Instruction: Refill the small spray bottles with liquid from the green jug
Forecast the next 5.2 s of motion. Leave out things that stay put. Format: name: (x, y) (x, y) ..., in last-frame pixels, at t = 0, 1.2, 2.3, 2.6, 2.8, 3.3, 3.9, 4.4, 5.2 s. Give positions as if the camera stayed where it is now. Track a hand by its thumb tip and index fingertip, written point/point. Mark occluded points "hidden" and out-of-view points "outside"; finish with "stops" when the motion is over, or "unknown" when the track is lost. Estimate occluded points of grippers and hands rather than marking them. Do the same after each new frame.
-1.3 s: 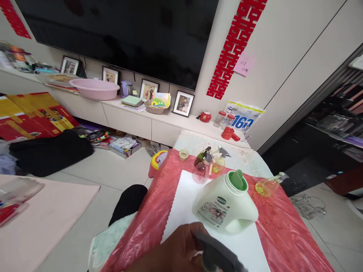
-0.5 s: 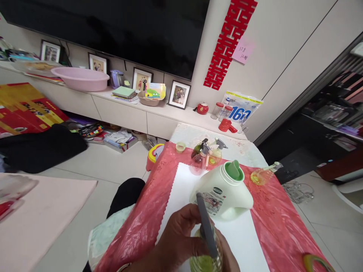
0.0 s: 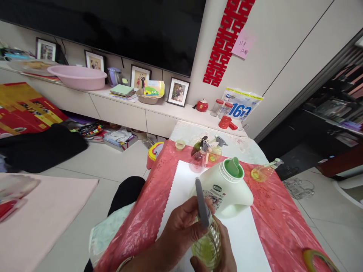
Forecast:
ribbed yellow spray bottle: (206, 243) hidden (265, 169) (266, 167) (266, 167) (266, 164) (265, 159) (264, 161) (214, 242)
grey trigger spray head: (202, 204) (180, 186) (181, 192) (181, 191) (181, 191) (180, 191) (181, 191) (181, 191) (163, 178)
left hand: (209, 228)/(210, 209) (180, 192)/(182, 186) (181, 199)/(184, 192) (181, 200)/(184, 192) (181, 200)/(184, 192) (181, 198)/(184, 193) (181, 199)/(184, 192) (180, 199)/(184, 192) (164, 181)/(167, 179)

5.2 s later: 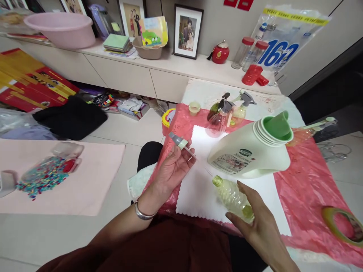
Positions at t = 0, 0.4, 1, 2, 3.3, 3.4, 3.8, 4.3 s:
ribbed yellow spray bottle: (234, 199) (226, 196) (220, 192) (214, 200) (215, 204) stops
grey trigger spray head: (179, 142) (192, 151) (202, 161) (200, 157) (207, 157) stops
left hand: (180, 145)/(183, 143) (196, 161)/(196, 152) (206, 171)/(208, 161) (207, 171)/(208, 162) (208, 173)/(210, 165) (208, 173)/(210, 165) (209, 176)/(210, 167) (209, 179)/(210, 166)
right hand: (233, 207)/(239, 185) (221, 203)/(230, 180) (215, 200)/(228, 176) (225, 205)/(215, 184) (230, 202)/(209, 189) (231, 202)/(209, 191) (231, 204)/(211, 193) (232, 205)/(215, 192)

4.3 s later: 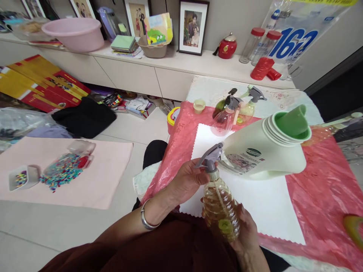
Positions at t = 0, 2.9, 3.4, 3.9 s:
ribbed yellow spray bottle: (221, 209) (245, 114) stops
grey trigger spray head: (211, 158) (255, 94) stops
left hand: (213, 179)/(214, 166) (201, 166)/(210, 165) stops
right hand: (237, 208)/(220, 193) (298, 143)/(306, 145) (298, 134)/(321, 133) unknown

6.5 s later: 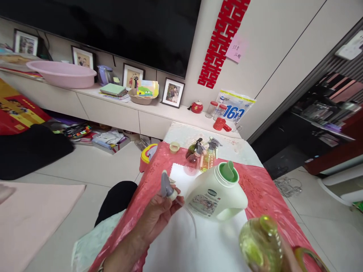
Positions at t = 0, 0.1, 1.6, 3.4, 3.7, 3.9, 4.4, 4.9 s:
ribbed yellow spray bottle: hidden (273, 229) (258, 166) (243, 253) (208, 255) (207, 252) (198, 250) (198, 253)
grey trigger spray head: (167, 187) (172, 193) (172, 195) (158, 188) (154, 185) (156, 188) (174, 205) (178, 207)
left hand: (170, 199)/(173, 189) (175, 204)/(177, 195) (176, 209)/(179, 200) (164, 195)/(164, 189) (159, 190)/(157, 184) (161, 193)/(159, 187) (181, 222)/(182, 207) (184, 226)/(188, 212)

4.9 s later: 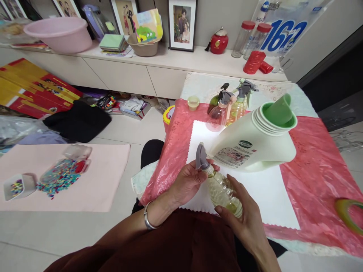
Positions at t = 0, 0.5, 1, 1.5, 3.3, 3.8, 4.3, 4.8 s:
ribbed yellow spray bottle: (225, 195) (218, 196) (217, 195) (217, 200) (323, 142) (258, 120) (253, 119) (253, 116)
grey trigger spray head: (202, 158) (203, 155) (208, 155) (201, 163) outside (280, 93) (271, 94) (272, 96)
left hand: (211, 175)/(213, 163) (208, 172)/(212, 164) (208, 171)/(209, 165) (206, 173)/(212, 162) (197, 156)/(204, 150) stops
right hand: (219, 202)/(229, 177) (218, 204)/(221, 178) (217, 203)/(220, 178) (222, 207)/(216, 179) (314, 145)/(331, 130) (252, 120)/(262, 112) (250, 121)/(262, 111) (265, 128)/(270, 120)

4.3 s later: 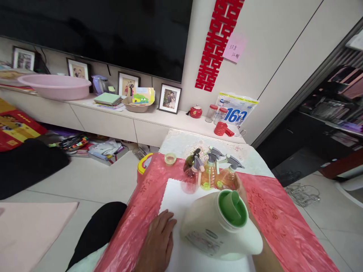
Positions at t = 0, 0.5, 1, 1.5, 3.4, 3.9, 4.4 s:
pale green detergent jug: (220, 227) (220, 227) (220, 227) (220, 227) (253, 206) (256, 217) (256, 217)
left hand: (168, 233)/(177, 222) (168, 231)/(177, 223) (168, 232)/(178, 223) (165, 270)/(171, 268) (162, 266)/outside (166, 258)/(172, 265) (168, 242)/(175, 261)
right hand: (223, 184)/(232, 171) (236, 194)/(240, 182) outside outside (269, 214)/(274, 213) (200, 271)/(200, 253) (202, 264)/outside

